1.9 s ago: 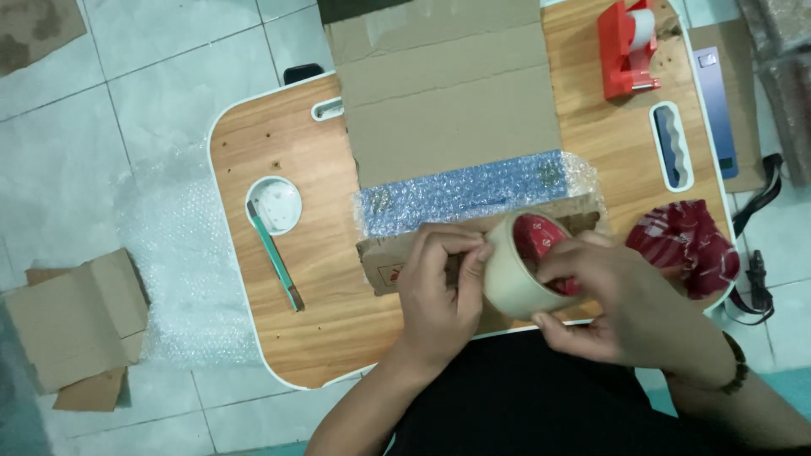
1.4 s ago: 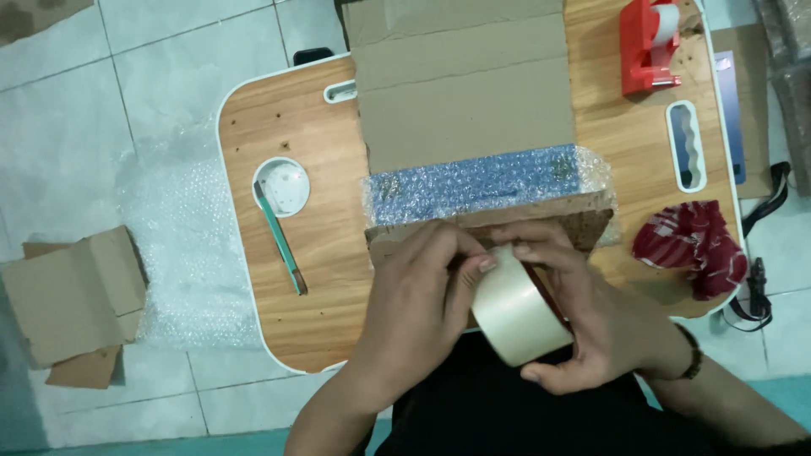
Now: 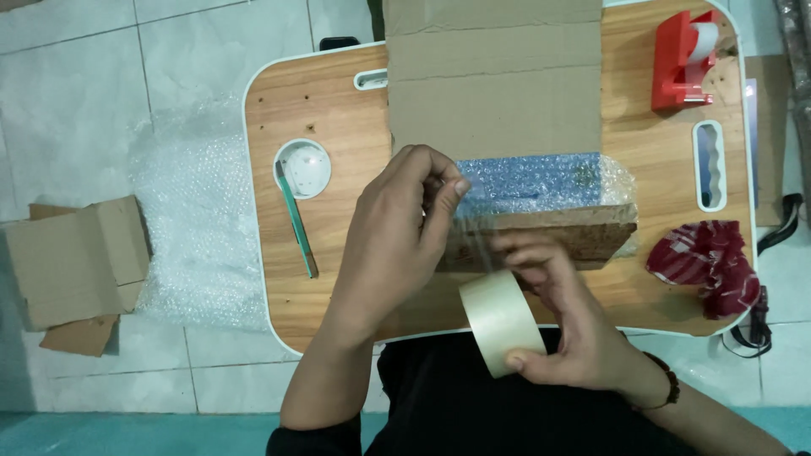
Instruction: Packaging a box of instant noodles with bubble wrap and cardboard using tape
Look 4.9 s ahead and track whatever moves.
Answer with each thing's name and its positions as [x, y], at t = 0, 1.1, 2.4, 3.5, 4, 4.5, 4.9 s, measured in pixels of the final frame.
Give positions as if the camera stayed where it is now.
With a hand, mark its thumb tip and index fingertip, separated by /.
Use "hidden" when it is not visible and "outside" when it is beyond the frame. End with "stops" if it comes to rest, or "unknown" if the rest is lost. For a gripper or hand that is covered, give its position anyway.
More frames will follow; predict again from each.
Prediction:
roll of clear packing tape: [503, 323] [508, 351] [549, 317] [572, 309] [693, 166] [698, 161] [695, 157]
green utility knife: [297, 220] [297, 220] [538, 276] [455, 264] [320, 193] [308, 200] [308, 200]
left hand: [458, 181]/[452, 189] [424, 196]/[427, 182] [500, 313]/[514, 284] [416, 300]/[442, 264] [302, 230]/[304, 200] [403, 253]/[397, 241] [483, 234]/[481, 218]
right hand: [507, 353]/[507, 264] [513, 376]/[460, 250] [543, 335]/[514, 202] [576, 336]/[566, 182] [670, 195]/[715, 64] [692, 174]/[698, 112] [570, 234]/[600, 162]

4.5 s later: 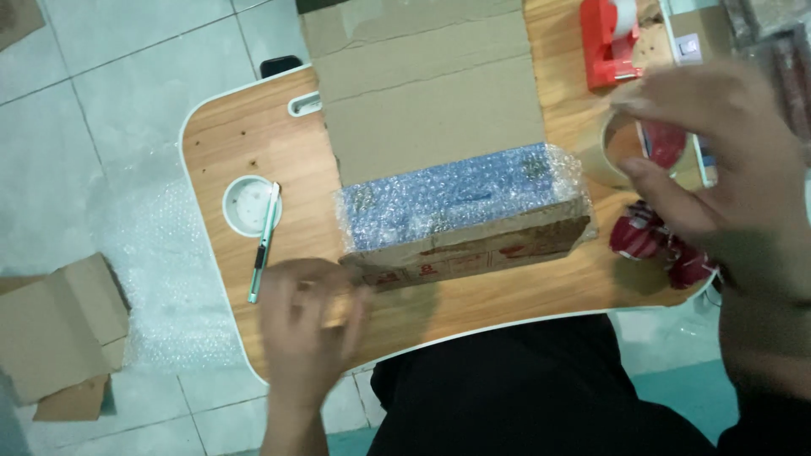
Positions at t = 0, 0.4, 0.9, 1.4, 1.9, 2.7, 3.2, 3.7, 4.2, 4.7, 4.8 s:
left hand: [359, 286]/[351, 276] [441, 250]/[436, 234] [448, 253]/[435, 228] [423, 226]/[426, 235] [418, 217]/[425, 205] [417, 205]/[414, 206] [422, 207]/[414, 209] [424, 206]/[413, 209] [425, 209]/[412, 210] [423, 208]/[404, 199] [422, 209]/[393, 189]
right hand: [628, 164]/[622, 102] [518, 243]/[529, 172] [456, 240]/[432, 184] [473, 231]/[466, 183] [478, 206]/[475, 191] [476, 192]/[484, 157] [476, 192]/[488, 156] [475, 195]/[483, 159] [479, 199]/[488, 154] [480, 192]/[492, 150] [482, 192]/[495, 145]

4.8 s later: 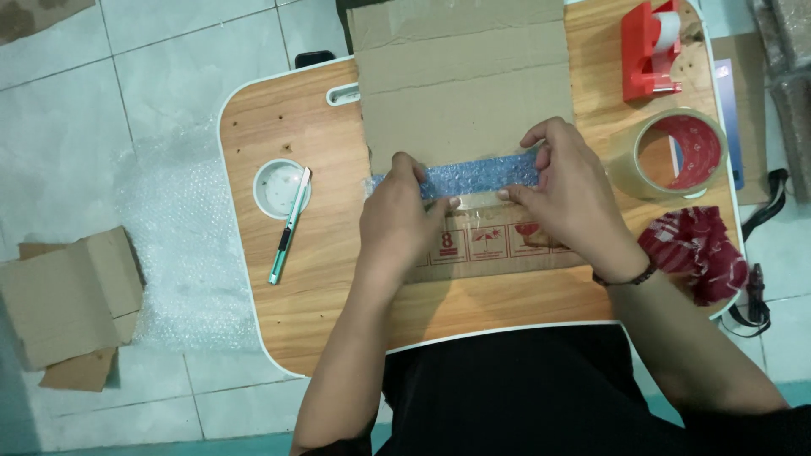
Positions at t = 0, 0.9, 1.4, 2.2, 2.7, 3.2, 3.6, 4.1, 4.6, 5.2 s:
Sakura printed cardboard sheet: [468, 137] [472, 138] [471, 135] [472, 140] [471, 144] [464, 170] stops
bubble-wrapped blue box: [478, 176] [483, 173] [482, 175] [482, 176] [480, 179] [478, 206] stops
left hand: [449, 204]/[422, 182] [480, 239]/[486, 186] [471, 237]/[426, 166] [443, 299]/[419, 229] [431, 286]/[424, 221] [435, 315]/[434, 235] [431, 316]/[436, 230] [444, 317]/[434, 226] [444, 286]/[451, 243] [453, 280]/[466, 229]
right hand: [510, 193]/[527, 147] [489, 240]/[487, 203] [490, 252]/[501, 178] [535, 294]/[547, 220] [550, 280]/[534, 210] [552, 302]/[528, 230] [560, 296]/[522, 212] [562, 298]/[535, 230] [531, 290]/[510, 237] [534, 286]/[493, 228]

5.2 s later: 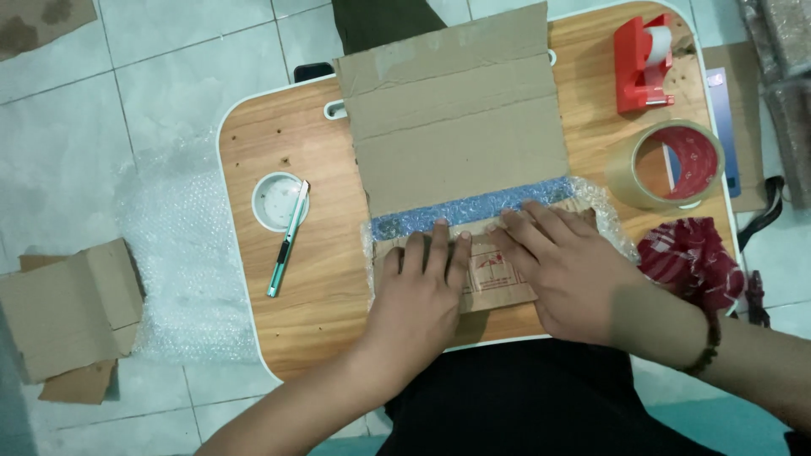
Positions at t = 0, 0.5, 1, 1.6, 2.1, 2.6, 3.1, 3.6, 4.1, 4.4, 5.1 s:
Sakura printed cardboard sheet: [460, 175] [457, 150] [453, 165] [451, 138] [462, 128] [459, 127] [457, 125] [455, 133] [469, 164] [484, 200] [475, 206]
left hand: [454, 286]/[465, 236] [442, 251]/[453, 219] [443, 269]/[451, 234] [427, 232]/[438, 219] [426, 131]/[413, 121] [417, 124]/[428, 93] [461, 136]/[444, 70] [418, 86]/[393, 26] [409, 146]/[409, 126] [430, 227]/[438, 164] [451, 182]/[451, 163]
right hand: [535, 292]/[492, 235] [541, 251]/[494, 215] [551, 268]/[515, 229] [559, 209]/[518, 203] [494, 112]/[492, 105] [484, 143]/[459, 78] [482, 136]/[453, 58] [492, 133]/[450, 105] [476, 162]/[451, 141] [495, 190]/[466, 179] [496, 211]/[469, 192]

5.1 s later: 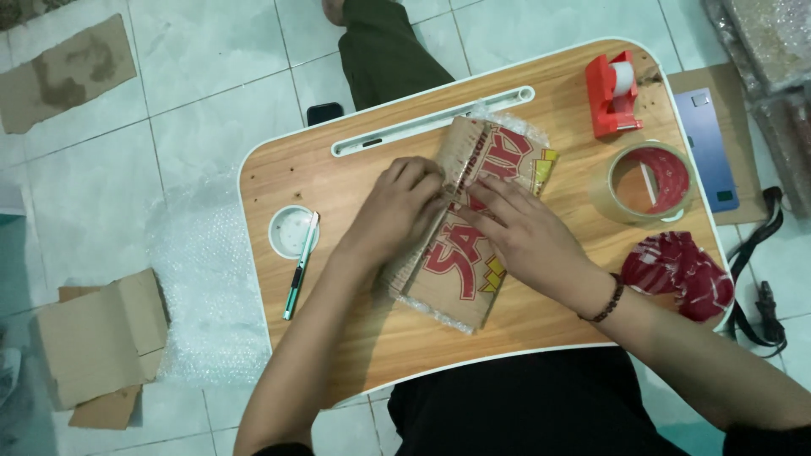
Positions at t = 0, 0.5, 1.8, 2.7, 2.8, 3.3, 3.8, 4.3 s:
left hand: [444, 203]/[444, 187] [447, 198]/[467, 146] [430, 199]/[441, 147] [299, 244]/[367, 247] [321, 245]/[392, 248] [338, 303]/[406, 283] [298, 292]/[339, 280] [423, 272]/[391, 228]
right hand: [486, 228]/[460, 212] [487, 230]/[462, 213] [471, 240]/[469, 212] [472, 263]/[467, 228] [458, 316]/[457, 287] [582, 253]/[577, 247] [778, 242]/[772, 247] [668, 292]/[682, 259]

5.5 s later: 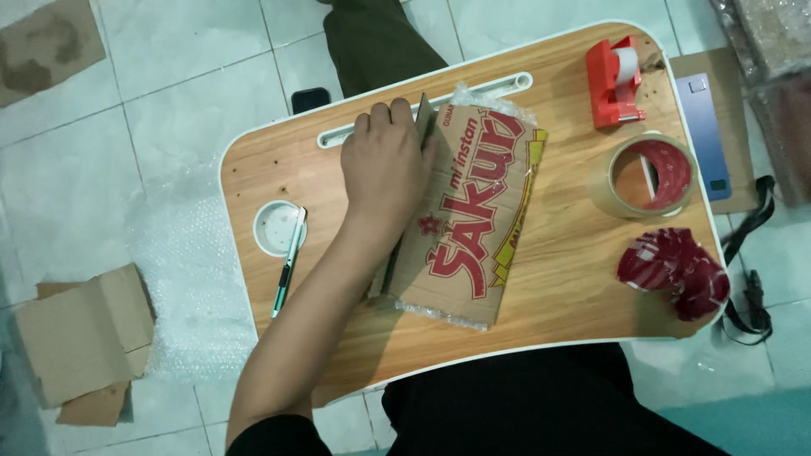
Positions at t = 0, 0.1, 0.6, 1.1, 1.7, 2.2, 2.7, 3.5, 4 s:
Sakura printed cardboard sheet: [463, 212] [464, 211] [459, 217] [461, 217] [463, 221] [469, 224] stops
left hand: [429, 138]/[403, 123] [418, 131]/[407, 123] [412, 124]/[415, 135] [435, 125]/[418, 135] [409, 123]/[415, 139] [406, 130]/[410, 147] [418, 144]/[426, 131] [407, 151]/[407, 141] [412, 153]/[414, 147]
right hand: [752, 96]/[751, 80] [663, 113]/[653, 99] [427, 119]/[427, 110] [433, 126]/[435, 113] [430, 129]/[434, 113] [422, 134]/[428, 125] [436, 133]/[430, 119] [433, 138]/[427, 123] [438, 143]/[429, 129]

